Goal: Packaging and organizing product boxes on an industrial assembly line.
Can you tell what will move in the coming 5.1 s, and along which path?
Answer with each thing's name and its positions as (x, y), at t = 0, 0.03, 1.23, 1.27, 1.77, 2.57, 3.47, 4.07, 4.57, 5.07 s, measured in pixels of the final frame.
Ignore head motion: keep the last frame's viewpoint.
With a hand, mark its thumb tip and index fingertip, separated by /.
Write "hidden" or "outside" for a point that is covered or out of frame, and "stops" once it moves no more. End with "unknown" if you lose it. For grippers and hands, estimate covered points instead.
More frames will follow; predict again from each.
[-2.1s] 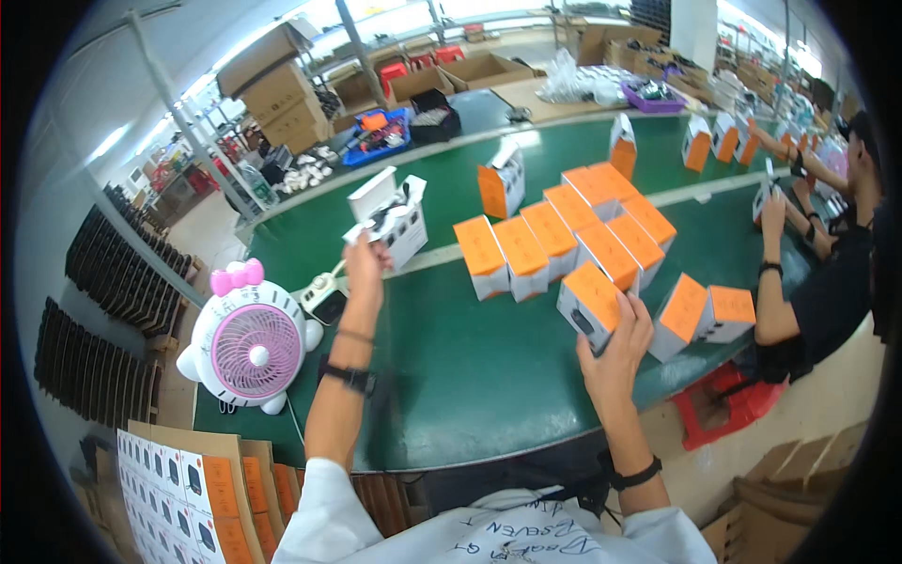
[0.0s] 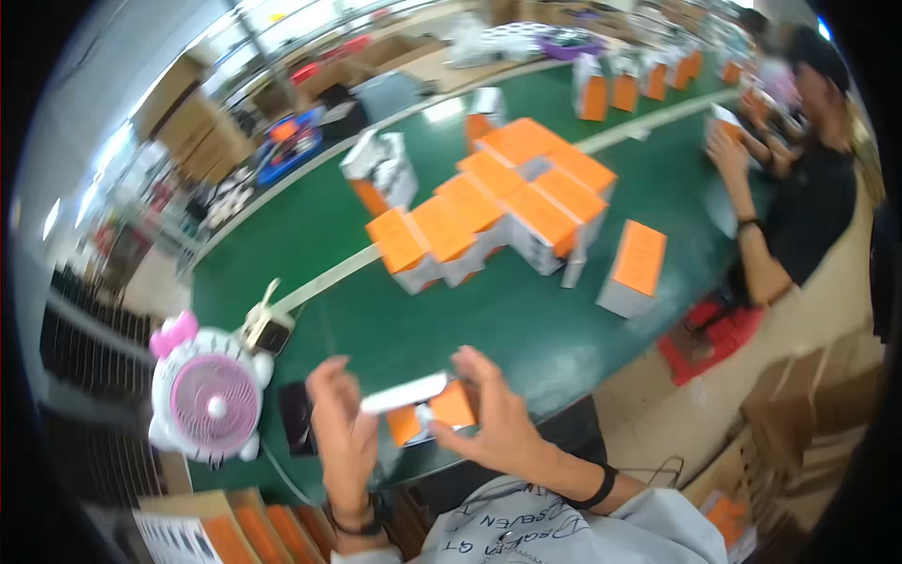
orange and white product box: (427, 412) (421, 419) (514, 94) stops
orange and white product box: (540, 226) (540, 226) (573, 303) (561, 325) (489, 316) (449, 340) (437, 115) stops
orange and white product box: (633, 268) (633, 268) (633, 268) (633, 268) (633, 268) (633, 268) (595, 298) (453, 374) (444, 373) (439, 390)
left hand: (368, 394)/(347, 364) (375, 409)/(348, 377) (345, 272)/(321, 260) (378, 297)/(345, 273) (455, 322)/(426, 295) (370, 332)/(386, 338) (376, 320)/(364, 293) (459, 405)/(449, 346) (422, 326)/(418, 317) (444, 405)/(398, 357)
right hand: (432, 426)/(468, 351) (429, 427)/(463, 355) (598, 306)/(602, 277) (592, 312)/(590, 289) (479, 289)/(503, 235) (544, 339)/(544, 306) (604, 321)/(636, 283) (474, 403)/(469, 328) (460, 415)/(466, 330) (497, 368)/(494, 331)

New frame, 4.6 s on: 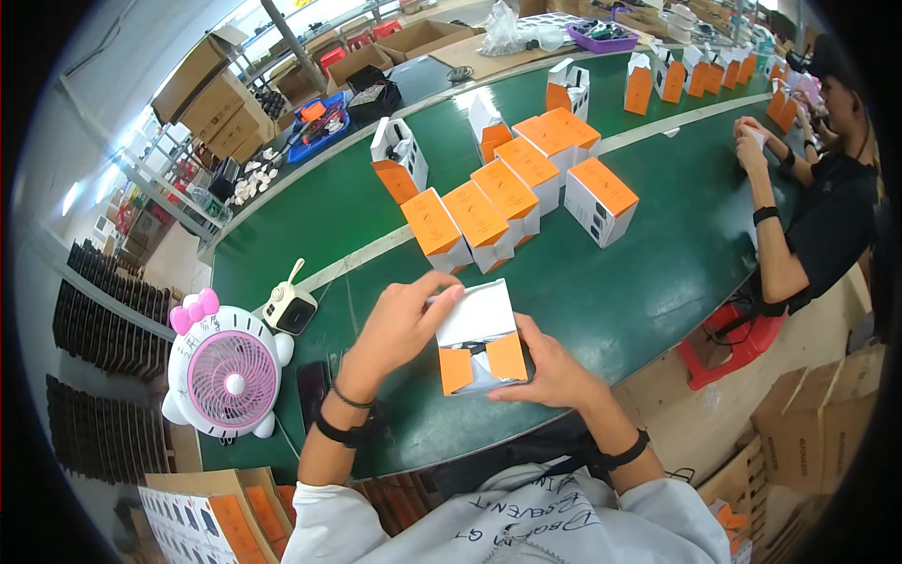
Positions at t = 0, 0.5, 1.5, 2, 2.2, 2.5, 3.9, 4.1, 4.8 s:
orange and white product box: (481, 352) (485, 372) (277, 275) (335, 205) (492, 133) stops
orange and white product box: (435, 230) (435, 230) (435, 230) (435, 230) (440, 232) (449, 309) (456, 388) (457, 389) (451, 374)
left hand: (458, 307)/(454, 298) (473, 387)/(431, 336) (323, 263)/(324, 263) (325, 223)/(320, 234) (444, 248)/(389, 197) (437, 329)/(436, 253) (450, 401)/(460, 355) (440, 416)/(458, 360) (418, 339)/(426, 308)
right hand: (489, 398)/(501, 313) (530, 352)/(530, 316) (491, 350)/(501, 328) (507, 351)/(524, 323) (499, 346)/(519, 314) (489, 363)/(524, 282) (479, 414)/(478, 327) stops

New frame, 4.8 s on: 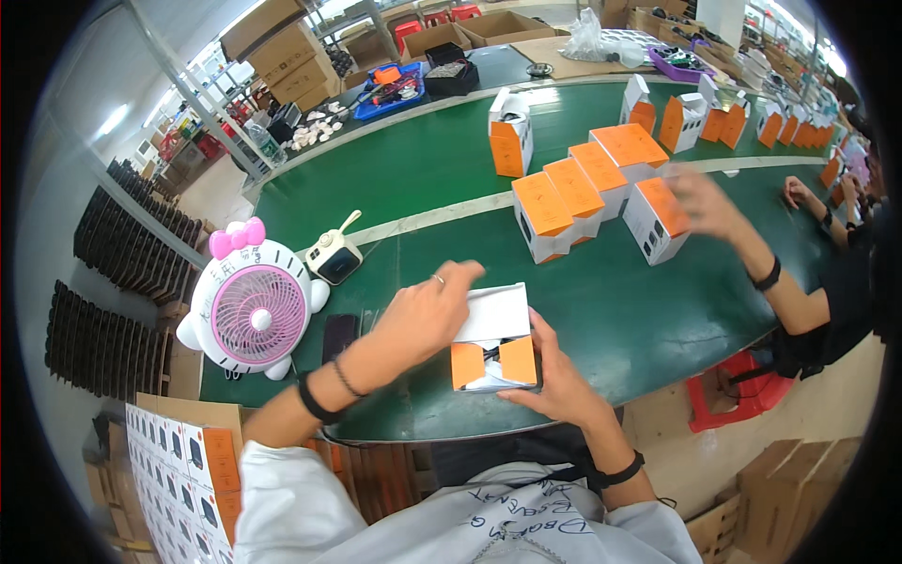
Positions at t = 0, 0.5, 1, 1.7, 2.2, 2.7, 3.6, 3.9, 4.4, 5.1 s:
orange and white product box: (493, 350) (493, 361) (494, 365) (447, 142) (493, 132) stops
row of orange and white boxes: (595, 183) (595, 183) (595, 183) (586, 193) (587, 188) (654, 216) (731, 197) stops
pair of orange and white boxes: hidden hidden hidden hidden hidden hidden outside outside outside (687, 543)
left hand: (463, 311)/(479, 282) (491, 388)/(447, 342) (442, 364)/(436, 343) (450, 171)/(416, 158) (562, 229)/(536, 169) (625, 255)/(611, 190) (673, 218)/(660, 191) (698, 254)/(695, 218) (670, 547)/outside (678, 532)/(705, 535)
right hand: (500, 398)/(528, 310) (507, 375)/(544, 327) (549, 359)/(553, 331) (604, 159)/(604, 143) (596, 166)/(589, 147) (663, 199)/(660, 176) (643, 538)/(650, 545) (609, 553)/outside outside (654, 553)/outside

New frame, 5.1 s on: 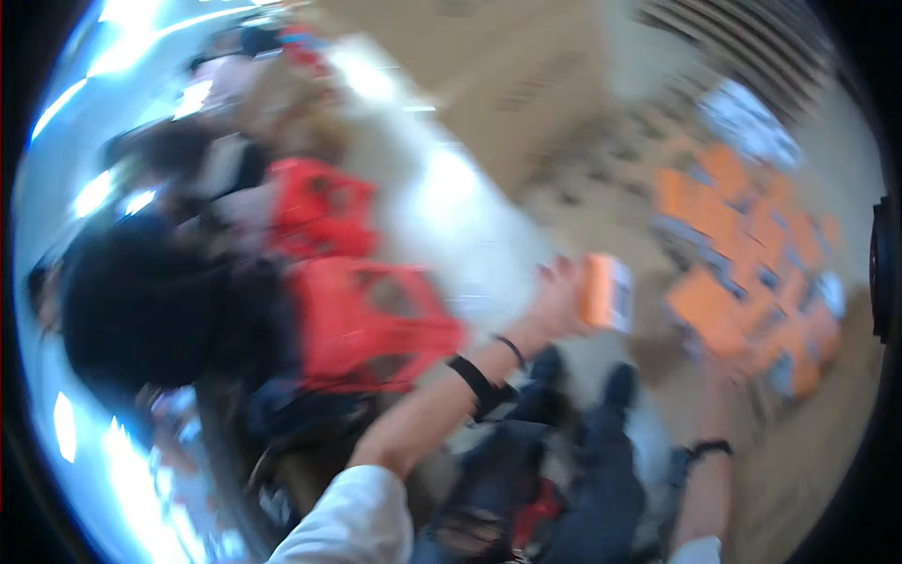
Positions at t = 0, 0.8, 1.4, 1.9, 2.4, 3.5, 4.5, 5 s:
pair of orange and white boxes: (598, 293) outside (214, 533) hidden hidden hidden (210, 520) (210, 520)
pair of orange and white boxes: (726, 336) hidden (171, 509) hidden hidden hidden (177, 477) (177, 477)
bunch of orange and white boxes: (690, 295) (690, 295) (690, 295) (690, 295) (690, 302) (665, 349) (212, 561) (206, 507)
left hand: (582, 326)/(576, 255) outside/(176, 546) (240, 542)/(205, 537) outside/(215, 538) (655, 344)/(698, 284) (631, 364)/(678, 327) outside/(188, 552) (225, 530)/(201, 522)
right hand: (636, 323)/(699, 303) outside/(149, 523) (195, 496)/(171, 466) (502, 480)/(538, 431) (720, 355)/(765, 317) (673, 395)/(708, 345) (242, 546)/(172, 521) (221, 477)/(188, 481)

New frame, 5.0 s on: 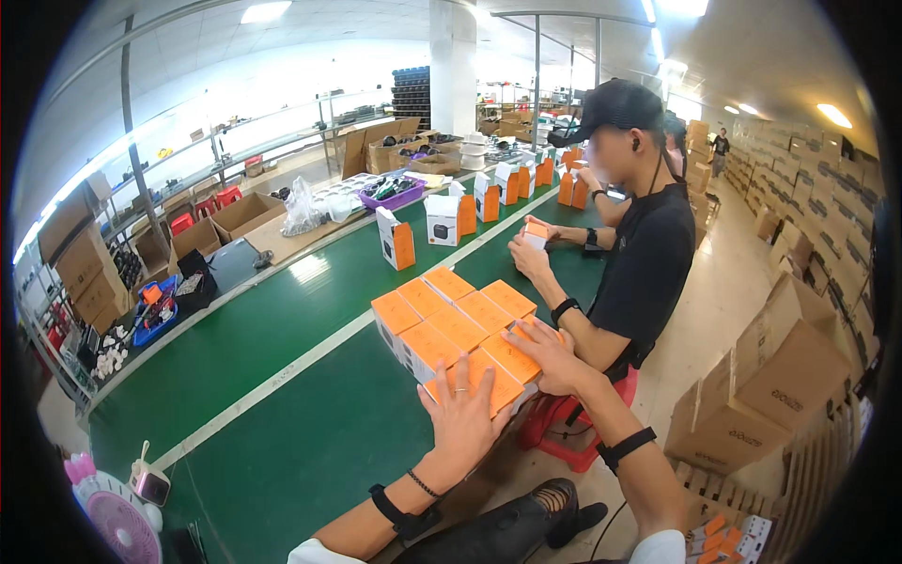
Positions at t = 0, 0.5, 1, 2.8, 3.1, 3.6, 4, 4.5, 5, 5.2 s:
bunch of orange and white boxes: (496, 369) (485, 355) hidden hidden hidden (485, 353) (485, 353) hidden hidden hidden
pair of orange and white boxes: (723, 529) (723, 529) (723, 529) (673, 543) (658, 508) (307, 366) (357, 330) hidden hidden hidden
pair of orange and white boxes: (717, 557) (717, 557) (717, 557) outside (698, 496) (386, 427) (385, 380) hidden hidden hidden
left hand: (508, 409)/(487, 370) (492, 386)/(470, 354) (648, 517)/(677, 487) (650, 561)/(678, 530) (626, 540)/(653, 451) (343, 377)/(295, 318) (361, 323)/(349, 319) (650, 546)/(688, 527) outside outside
right hand: (532, 381)/(503, 337) (529, 380)/(521, 331) (657, 563)/(678, 555) outside (689, 522)/(736, 483) (433, 450)/(376, 369) (429, 428)/(404, 377) outside/(695, 561) unknown

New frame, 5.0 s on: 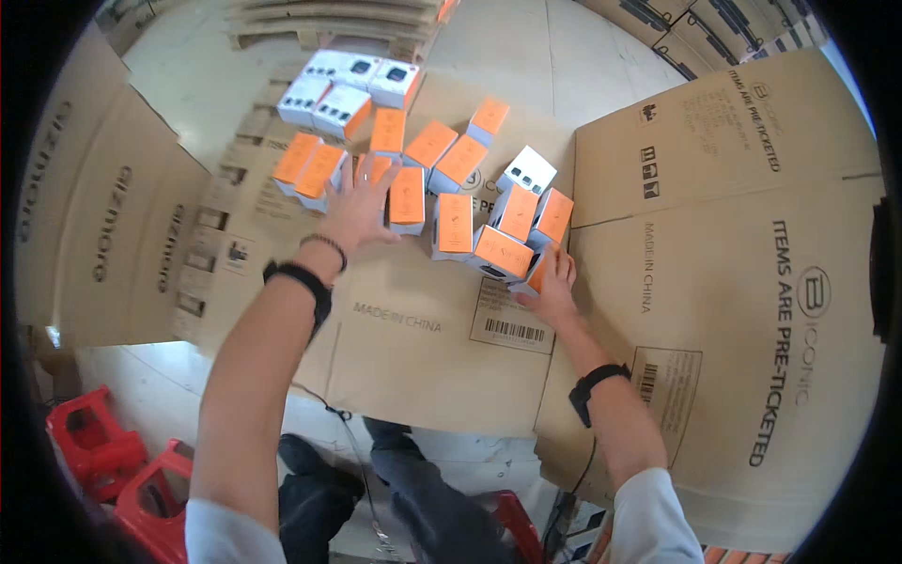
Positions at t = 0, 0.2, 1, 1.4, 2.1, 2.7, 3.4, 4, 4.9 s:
row of five orange and white boxes: (452, 226) (443, 223) (456, 231) (452, 247) (435, 335) (436, 339) (439, 340) hidden hidden
left hand: (391, 245)/(397, 159) (385, 234)/(400, 160) (422, 278)/(441, 204) (415, 296)/(438, 226) (393, 371)/(421, 299) (385, 371)/(412, 305) (390, 371)/(417, 307) unknown
right hand: (521, 298)/(545, 243) (506, 292)/(526, 243) (478, 310)/(513, 254) (482, 317)/(502, 253) (474, 368)/(495, 298) (462, 376)/(468, 306) (495, 374)/(484, 307) unknown

